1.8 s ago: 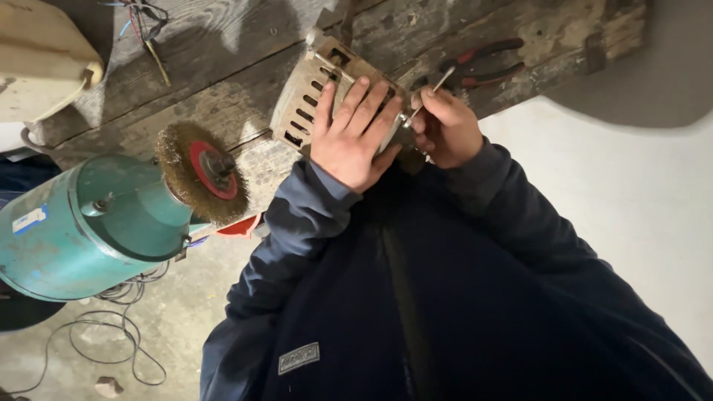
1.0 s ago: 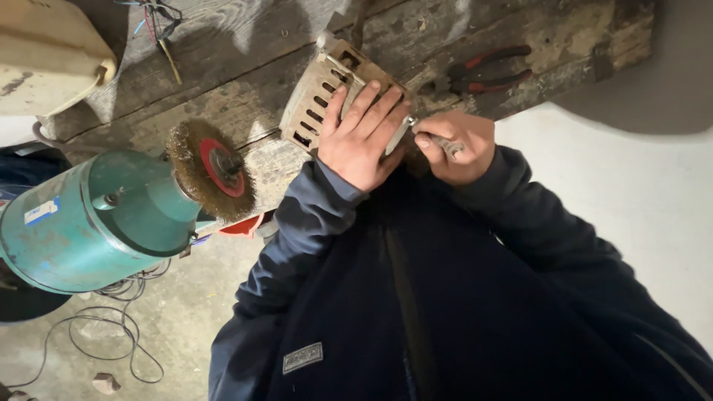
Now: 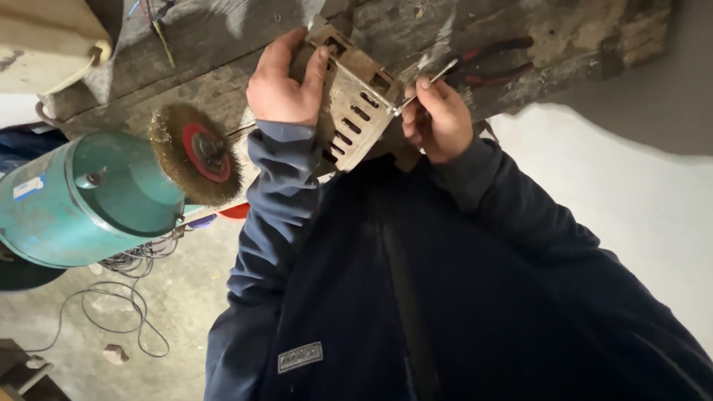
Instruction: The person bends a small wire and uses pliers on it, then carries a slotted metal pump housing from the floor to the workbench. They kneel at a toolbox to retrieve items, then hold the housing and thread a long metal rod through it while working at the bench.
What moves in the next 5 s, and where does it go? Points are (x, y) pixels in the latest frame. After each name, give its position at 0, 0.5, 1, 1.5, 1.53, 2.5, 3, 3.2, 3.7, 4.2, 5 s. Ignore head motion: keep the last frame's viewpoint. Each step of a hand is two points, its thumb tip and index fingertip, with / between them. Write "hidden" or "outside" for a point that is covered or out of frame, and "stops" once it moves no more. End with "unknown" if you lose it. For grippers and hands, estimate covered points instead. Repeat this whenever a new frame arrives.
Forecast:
small steel wrench: (427, 86) (424, 115) (386, 142) (390, 134) (393, 131) (392, 140) (391, 142) (394, 127) (439, 95) (418, 100) (379, 151)
left hand: (321, 50)/(300, 30) (317, 50)/(296, 28) (314, 48)/(298, 27) (316, 51)/(299, 27) (316, 51)/(299, 27) (318, 51)/(302, 25) (312, 59)/(294, 34) stops
right hand: (425, 80)/(413, 93) (403, 119)/(404, 112) (382, 204)/(365, 166) (390, 157)/(397, 140) (390, 156)/(400, 136) (392, 149)/(384, 136) (391, 134)/(391, 143) (385, 133)/(387, 134) (454, 81)/(440, 87) (436, 89)/(422, 94) (385, 169)/(380, 159)

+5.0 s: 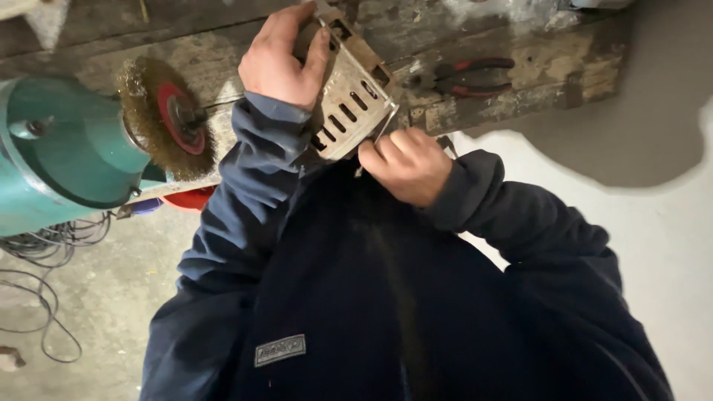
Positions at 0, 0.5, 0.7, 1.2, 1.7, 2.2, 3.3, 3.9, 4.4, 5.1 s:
slotted metal pump housing: (340, 86) (347, 79) (347, 77) (348, 78) (346, 79) (346, 79) (349, 79) (346, 79) (346, 80) (323, 80)
small steel wrench: (377, 139) (428, 99) (420, 92) (407, 94) (391, 136) (417, 110) (438, 104) (433, 105) (437, 113) (458, 162)
long thin metal rod: (360, 67) (360, 67) (360, 67) (360, 67) (360, 67) (360, 67) (362, 59) (361, 61) (367, 57) (397, 116)
left hand: (324, 34)/(310, 4) (333, 25)/outside (332, 24)/outside (333, 24)/outside (330, 28)/outside (330, 25)/outside (332, 23)/outside (331, 26)/outside (331, 26)/outside (303, 4)/outside
right hand: (380, 159)/(377, 148) (455, 82)/(438, 91) (446, 75)/(426, 85) (433, 79)/(415, 88) (402, 149)/(397, 145) (409, 104)/(400, 120) (405, 102)/(406, 111) (400, 105)/(406, 110) (408, 107)/(410, 115) (434, 153)/(437, 151)

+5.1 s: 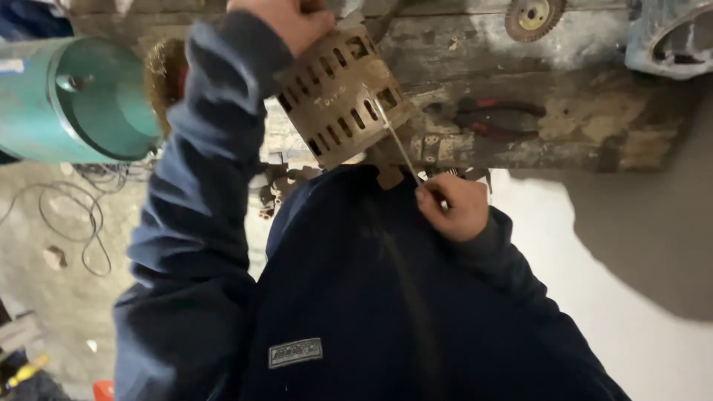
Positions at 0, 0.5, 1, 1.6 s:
small steel wrench: (443, 205) (486, 215) (549, 201) (481, 209)
long thin metal rod: (399, 145) (431, 179) (446, 147) (381, 170)
left hand: (323, 24)/(321, 18) (351, 17)/(349, 11) (369, 118)/(371, 118) (317, 159)/(317, 155)
right hand: (423, 190)/(426, 189) (457, 213)/(461, 210) (505, 174)/(521, 167) (440, 184)/(458, 174)

